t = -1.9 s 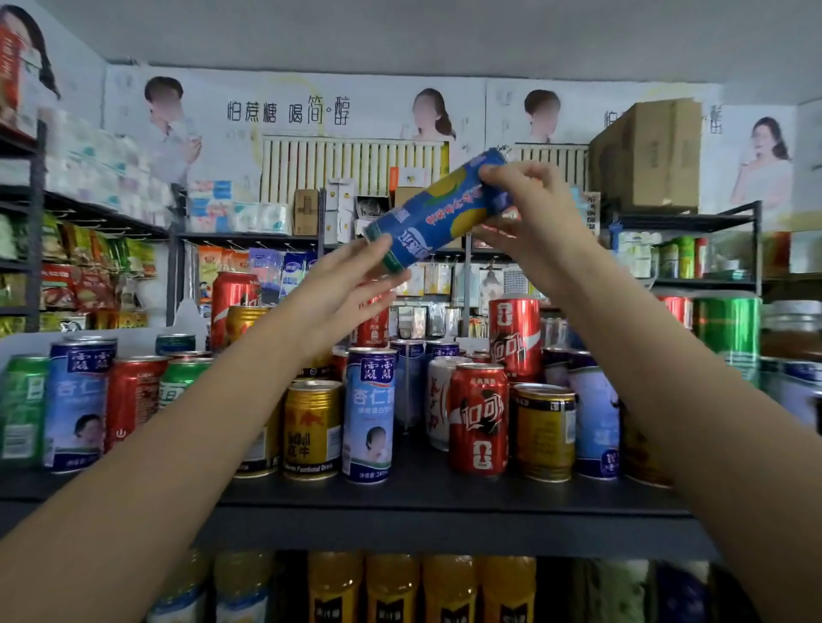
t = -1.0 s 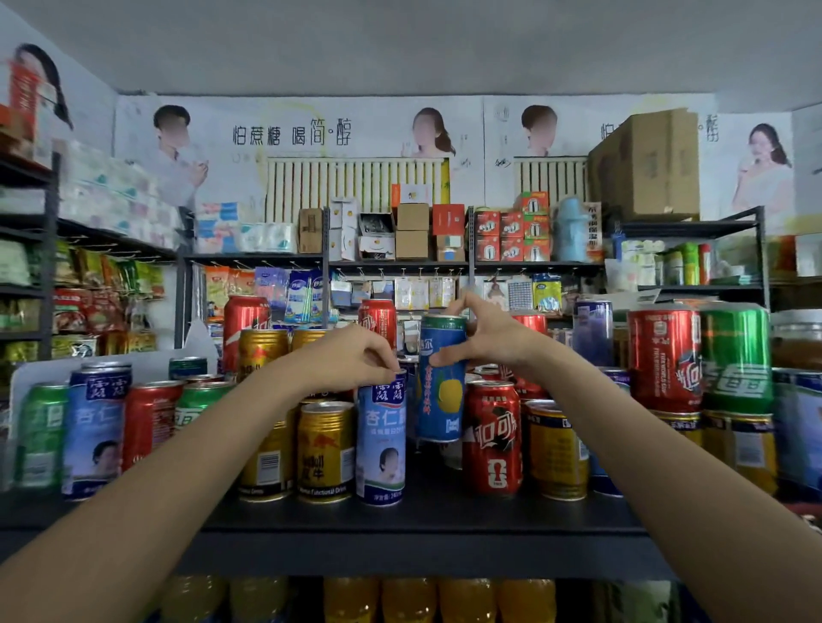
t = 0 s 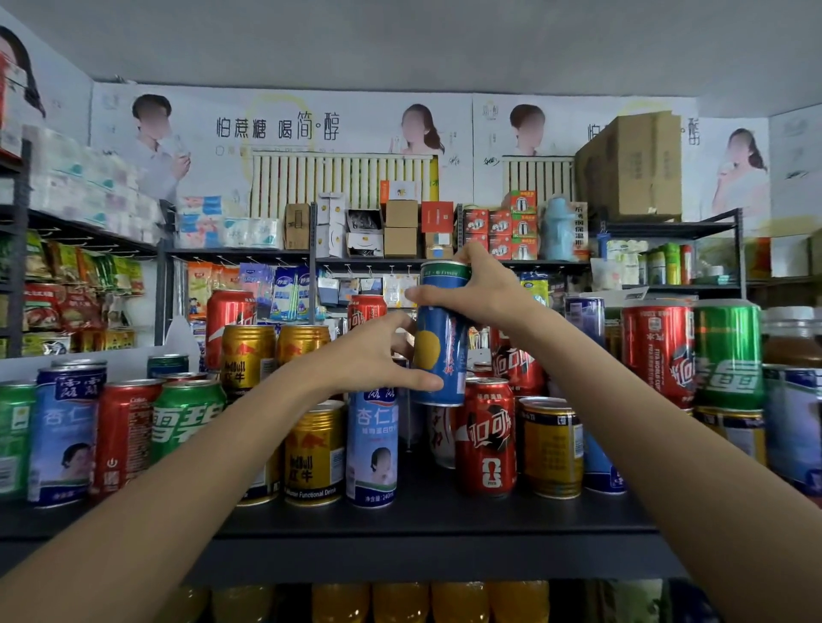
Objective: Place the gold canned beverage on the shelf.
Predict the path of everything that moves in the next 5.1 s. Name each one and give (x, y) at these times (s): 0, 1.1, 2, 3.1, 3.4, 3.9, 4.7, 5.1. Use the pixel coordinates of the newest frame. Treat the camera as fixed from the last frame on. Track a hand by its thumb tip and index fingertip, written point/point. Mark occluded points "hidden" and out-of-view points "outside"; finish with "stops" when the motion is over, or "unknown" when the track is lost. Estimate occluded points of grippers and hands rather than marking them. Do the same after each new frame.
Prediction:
blue can with yellow fruit picture: (441, 334) (422, 405) (422, 405) (422, 405) (422, 405) (422, 405) (422, 405) hidden
red Coca-Cola can: (487, 435) (487, 435) (458, 439) (471, 442) (474, 442) (461, 445) (461, 447) (452, 446)
white and orange can: (442, 432) (442, 432) (442, 432) (442, 432) (459, 422) (477, 418) (524, 339) (503, 366)
left hand: (444, 382)/(427, 332) (396, 390)/(398, 372) (396, 392)/(385, 341) (454, 416)/(459, 388) (469, 414)/(449, 388) (458, 419)/(438, 390) (520, 294)/(503, 283) (452, 419)/(447, 381)
right hand: (404, 290)/(447, 266) (423, 351)/(436, 345) (433, 423)/(438, 340) (509, 411)/(495, 374) (457, 402)/(442, 381) (458, 414)/(459, 385) (489, 375)/(519, 236) (473, 394)/(490, 314)

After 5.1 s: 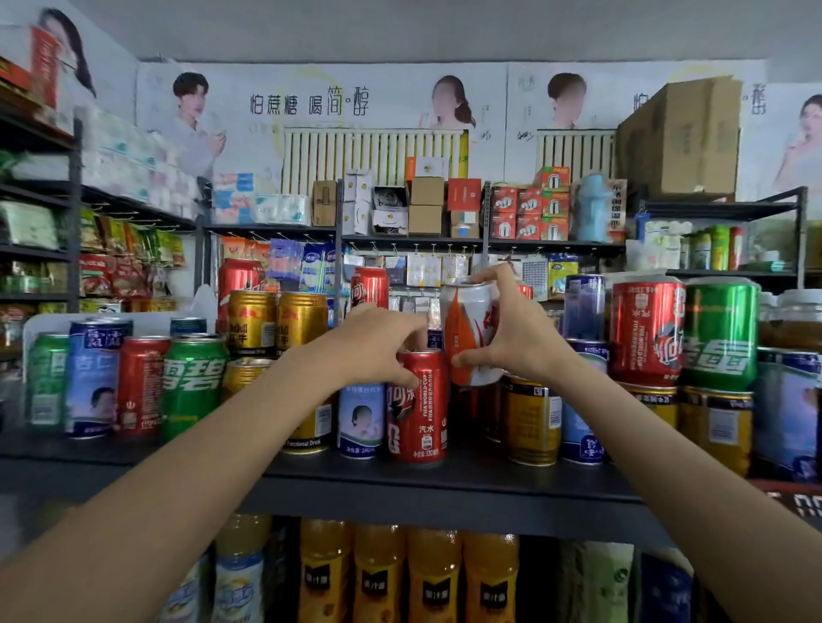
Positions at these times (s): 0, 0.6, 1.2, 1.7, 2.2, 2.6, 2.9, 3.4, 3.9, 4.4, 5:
white and orange can: (473, 334) (467, 397) (453, 359) stops
gold Red Bull can: (532, 419) (532, 419) (532, 419) (528, 415) (506, 360) (490, 403) (477, 420) stops
red Coca-Cola can: (508, 319) (508, 319) (508, 319) (508, 319) (508, 319) (508, 319) (508, 325) (531, 264) (574, 352) (530, 405) (535, 403)
left hand: (427, 384)/(427, 349) (425, 383)/(418, 354) (425, 380)/(420, 352) (469, 360)/(471, 336) (509, 353)/(479, 312) (504, 403)/(508, 342) (489, 421)/(498, 363) (515, 311)/(477, 289) (571, 307)/(565, 274) (490, 396)/(491, 376) (545, 377)/(554, 339)
right hand: (449, 362)/(471, 285) (451, 413)/(446, 341) (471, 351)/(463, 320) (554, 418)/(490, 361) (507, 404)/(541, 330) (534, 310)/(544, 278) (478, 304)/(504, 268) (521, 263)/(560, 239) (536, 384)/(578, 269) (505, 412)/(528, 340) (568, 377)/(593, 339)

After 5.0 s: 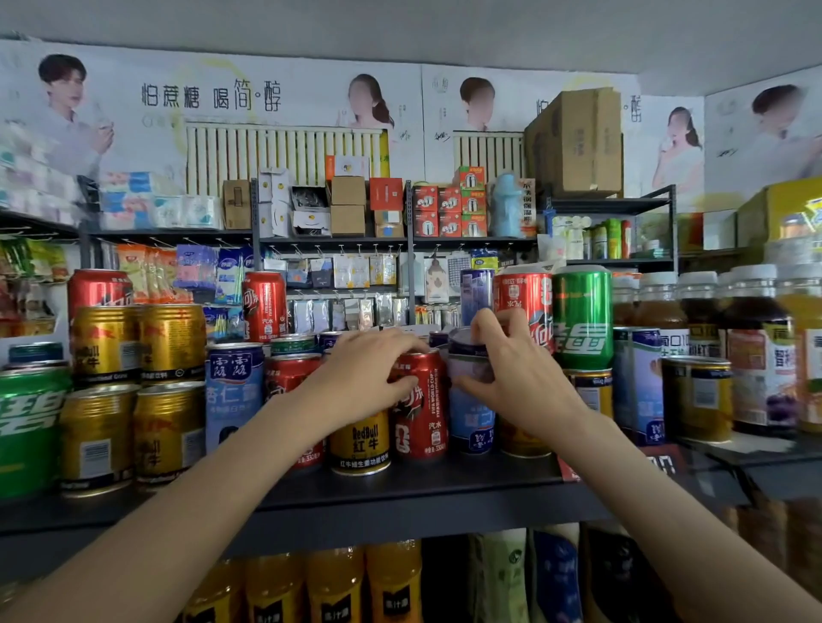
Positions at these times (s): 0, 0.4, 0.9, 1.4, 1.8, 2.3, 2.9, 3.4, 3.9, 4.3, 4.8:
blue almond drink can: (471, 393) (487, 329) (443, 298) (345, 301) (336, 277) (339, 294) (346, 294) (338, 333) (330, 414) (335, 410) (337, 415)
blue almond drink can: (438, 387) (438, 387) (438, 387) (438, 387) (438, 387) (438, 387) (438, 387) (438, 387) (438, 387) (438, 387) (458, 377)
left hand: (426, 375)/(437, 335) (433, 325)/(426, 299) (447, 251)/(443, 242) (373, 250)/(349, 236) (319, 251)/(314, 218) (327, 325)/(326, 278) (327, 299)/(305, 251) (314, 370)/(314, 346) (308, 369)/(305, 348) (323, 355)/(317, 330) (417, 363)/(418, 330)
right hand: (450, 372)/(470, 333) (468, 300)/(518, 248) (423, 352)/(461, 311) (339, 317)/(365, 223) (329, 290)/(354, 211) (341, 311)/(357, 236) (331, 290)/(367, 239) (318, 322)/(350, 272) (295, 409)/(340, 349) (299, 404)/(337, 342) (418, 337)/(429, 328)

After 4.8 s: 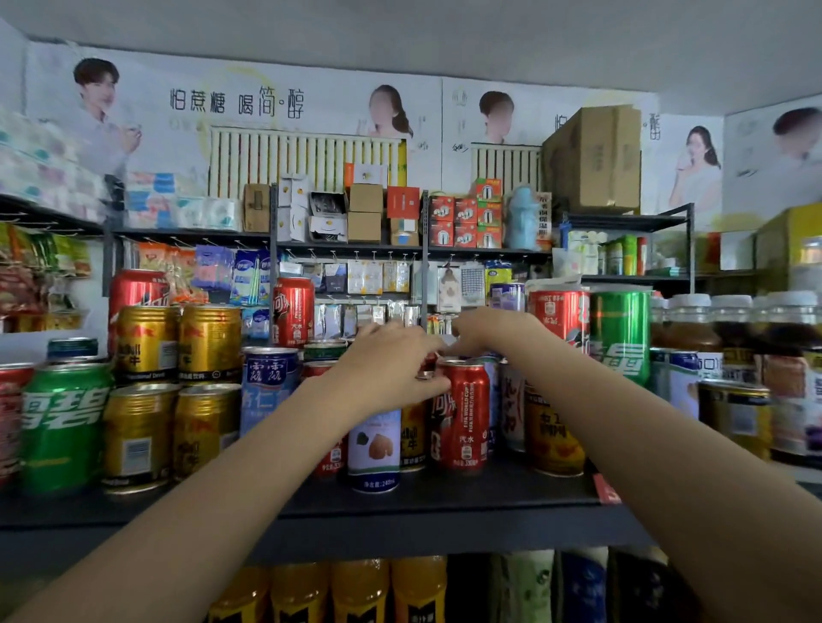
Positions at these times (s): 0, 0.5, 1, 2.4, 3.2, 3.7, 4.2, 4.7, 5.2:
red Coca-Cola can: (460, 415) (460, 415) (460, 415) (465, 414) (459, 401) (495, 408) (495, 408) (495, 408) hidden
blue almond drink can: (491, 392) (478, 322) (536, 279) (516, 411) (497, 415) (450, 411) stops
red Coca-Cola can: (559, 328) (559, 328) (559, 328) (559, 328) (559, 328) (559, 328) (558, 340) (580, 270) (510, 426)
left hand: (454, 376)/(453, 343) (445, 379)/(452, 353) (510, 255)/(517, 251) (486, 381)/(480, 354) (432, 357)/(466, 347) (444, 318)/(466, 322) (454, 345)/(469, 349) (535, 249)/(540, 262) (543, 396)/(532, 368)
right hand: (449, 349)/(459, 341) (451, 287)/(461, 279) (505, 352)/(563, 237) (481, 472)/(523, 372) (473, 460)/(524, 364) (428, 453)/(466, 385) (532, 335)/(574, 277) (568, 284)/(653, 247) (485, 438)/(539, 353)

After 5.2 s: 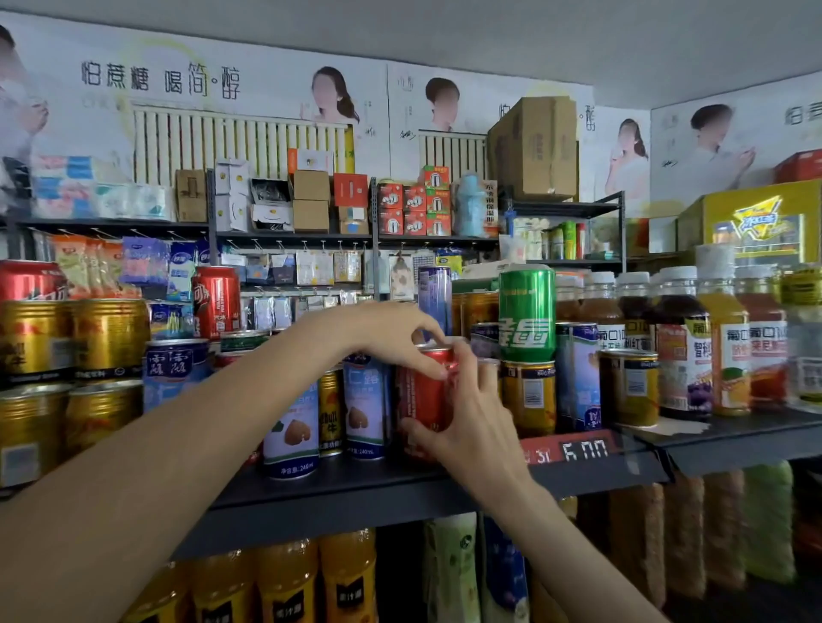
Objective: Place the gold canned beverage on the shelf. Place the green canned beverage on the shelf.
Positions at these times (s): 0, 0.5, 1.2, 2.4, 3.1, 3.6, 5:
gold Red Bull can: (485, 383) (474, 400) (501, 264) (317, 265) (309, 325) (330, 318) (330, 318)
white and orange can: (449, 371) (449, 371) (449, 371) (449, 371) (449, 371) (453, 380) (489, 361)
left hand: (453, 371)/(449, 346) (422, 372)/(436, 351) (468, 252)/(474, 266) (317, 312)/(307, 298) (311, 359)/(301, 340) (433, 350)/(424, 330) (455, 346)/(446, 332)
right hand: (400, 415)/(450, 331) (487, 388)/(481, 348) (483, 285)/(541, 231) (301, 285)/(338, 237) (307, 310)/(322, 299) (463, 360)/(422, 334) (454, 377)/(485, 314)

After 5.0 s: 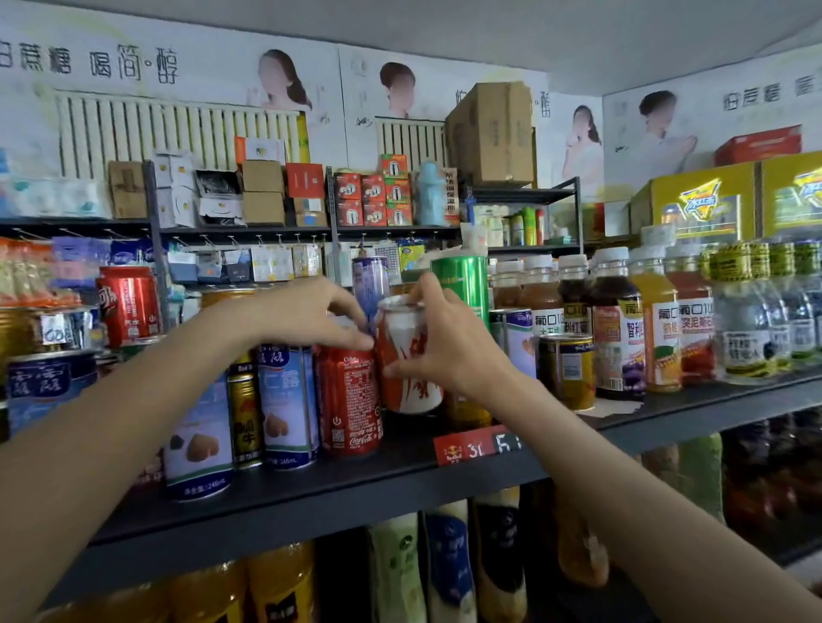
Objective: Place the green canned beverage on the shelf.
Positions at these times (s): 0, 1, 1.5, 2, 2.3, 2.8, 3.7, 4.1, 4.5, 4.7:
white and orange can: (408, 356) (402, 381) stops
blue almond drink can: (371, 290) (371, 290) (370, 297) (353, 181) (360, 246) (367, 279) (367, 294) (364, 293) (355, 282) (355, 282)
left hand: (378, 341)/(373, 326) (357, 317)/(355, 312) (324, 276)/(332, 269) (314, 189)/(315, 189) (346, 202)/(338, 182) (318, 294)/(327, 291) (324, 306)/(331, 307) (326, 300)/(327, 301) (343, 299)/(351, 297) (382, 310)/(384, 307)
right hand: (379, 373)/(409, 305) (382, 318)/(382, 297) (351, 273)/(366, 252) (378, 159)/(394, 139) (340, 284)/(387, 173) (346, 297)/(373, 230) (356, 313)/(373, 256) (352, 312)/(370, 259) (375, 253)/(376, 212) (416, 270)/(439, 237)

